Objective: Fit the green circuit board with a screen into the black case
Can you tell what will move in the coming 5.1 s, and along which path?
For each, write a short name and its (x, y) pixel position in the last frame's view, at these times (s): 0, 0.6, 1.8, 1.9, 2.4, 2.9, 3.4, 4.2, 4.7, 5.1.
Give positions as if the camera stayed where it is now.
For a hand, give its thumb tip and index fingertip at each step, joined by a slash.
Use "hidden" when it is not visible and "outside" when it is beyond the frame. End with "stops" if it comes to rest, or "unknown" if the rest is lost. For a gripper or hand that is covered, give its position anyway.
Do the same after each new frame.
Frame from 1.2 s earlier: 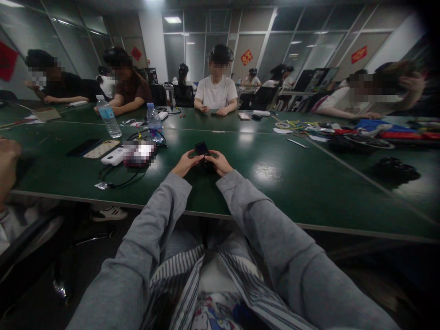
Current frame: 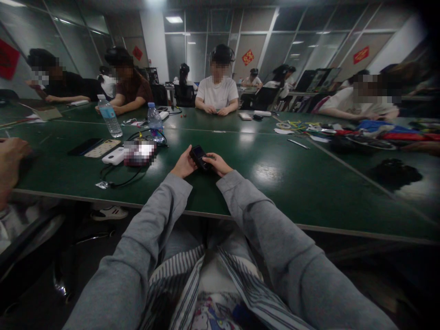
black plastic case: (200, 158) (200, 157) (215, 153) (215, 153) (215, 154) (212, 146) (198, 157) (199, 157) (201, 156) (204, 152)
left hand: (191, 145)/(198, 152) (191, 147)/(196, 152) (187, 147)/(193, 152) (187, 147)/(193, 152) (187, 147)/(193, 152) (187, 147)/(193, 152) (188, 145)/(192, 153) (194, 149)/(199, 150) (198, 149)/(200, 149) (204, 156)/(199, 149)
right hand: (202, 158)/(205, 155) (202, 156)/(205, 154) (215, 157)/(219, 149) (215, 156)/(221, 148) (214, 158)/(221, 148) (211, 151)/(219, 141) (197, 166)/(201, 150) (200, 159)/(204, 154) (202, 157)/(206, 153) (206, 154)/(209, 151)

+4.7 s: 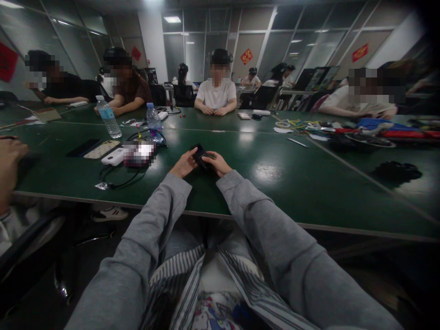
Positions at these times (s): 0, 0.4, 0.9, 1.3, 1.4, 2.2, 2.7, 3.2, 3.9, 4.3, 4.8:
black plastic case: (201, 156) (204, 152) (204, 152) (204, 154) (204, 153) (204, 153) (203, 154) (200, 158) (199, 157) (211, 143) (217, 153)
left hand: (198, 149)/(199, 149) (203, 156)/(198, 149) (205, 157)/(199, 146) (201, 151)/(198, 147) (201, 150)/(197, 147) (202, 156)/(197, 145) (201, 152)/(198, 147) (189, 149)/(198, 155) stops
right hand: (202, 157)/(206, 153) (205, 154)/(208, 151) (208, 151)/(208, 147) (206, 152)/(207, 148) (205, 154)/(207, 148) (206, 154)/(209, 149) (206, 153)/(209, 150) (203, 155)/(204, 154) (197, 165)/(200, 152) (210, 149)/(217, 136) (218, 157)/(221, 148)

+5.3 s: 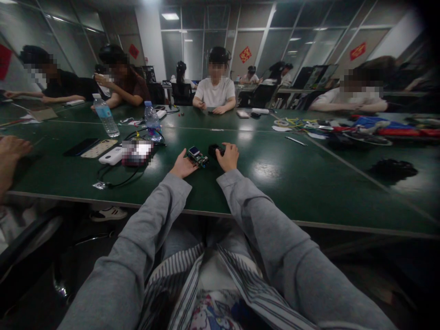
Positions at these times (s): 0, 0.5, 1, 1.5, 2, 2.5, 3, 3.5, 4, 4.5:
black plastic case: (217, 151) (216, 151) (217, 151) (198, 150) (197, 154) (197, 155) (198, 155) (201, 151) stops
left hand: (187, 149)/(198, 151) (188, 151)/(197, 150) (187, 150)/(196, 150) (185, 149)/(193, 152) (187, 145)/(194, 151) (189, 146)/(194, 149) (191, 147)/(196, 149) (201, 152)/(201, 150) (202, 154)/(199, 150) (200, 150)/(200, 151)
right hand: (218, 150)/(223, 144) (216, 155)/(221, 148) (217, 153)/(221, 146) (199, 154)/(204, 144) (196, 162)/(200, 148) (194, 162)/(198, 149) (200, 154)/(201, 151) (204, 152)/(207, 149) stops

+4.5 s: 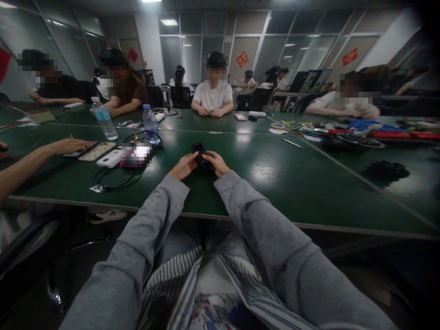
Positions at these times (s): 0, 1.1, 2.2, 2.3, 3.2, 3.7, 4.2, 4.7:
black plastic case: (200, 155) (196, 159) (207, 145) (210, 145) (210, 155) stops
left hand: (198, 153)/(198, 153) (189, 149)/(193, 154) (184, 148)/(190, 153) (184, 148)/(189, 153) (186, 150)/(189, 153) (186, 150)/(189, 153) (186, 149)/(190, 153) (190, 152)/(192, 153)
right hand: (202, 155)/(205, 152) (199, 158)/(199, 156) (206, 152)/(213, 141) (209, 151)/(217, 141) (209, 158)/(214, 150) stops

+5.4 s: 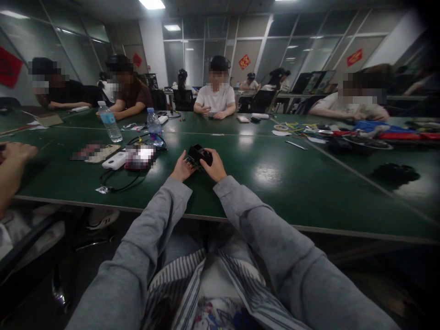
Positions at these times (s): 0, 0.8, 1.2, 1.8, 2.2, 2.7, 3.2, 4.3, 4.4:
left hand: (186, 151)/(192, 156) (192, 152)/(195, 154) (194, 151)/(199, 152) (200, 153)/(197, 153) (200, 153)/(196, 153) (200, 153)/(197, 154) (199, 153)/(196, 154) (195, 152)/(198, 156) (194, 152)/(197, 156)

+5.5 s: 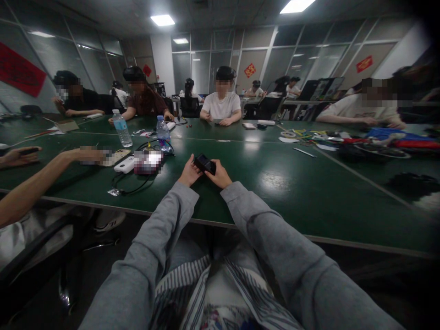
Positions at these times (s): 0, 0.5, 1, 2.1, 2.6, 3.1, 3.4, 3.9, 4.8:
black plastic case: (205, 163) (212, 158) (221, 158) (220, 163) (220, 163) (220, 162) (220, 163) (219, 162) (221, 159)
left hand: (193, 155)/(198, 162) (193, 156)/(198, 162) (203, 160)/(201, 160) (209, 166)/(204, 158) (210, 166)/(204, 160) (208, 163)/(203, 161) (209, 164)/(204, 161) (202, 159)/(202, 159) (194, 157)/(200, 161)
right hand: (206, 173)/(209, 162) (212, 163)/(218, 155) (220, 164)/(226, 156) stops

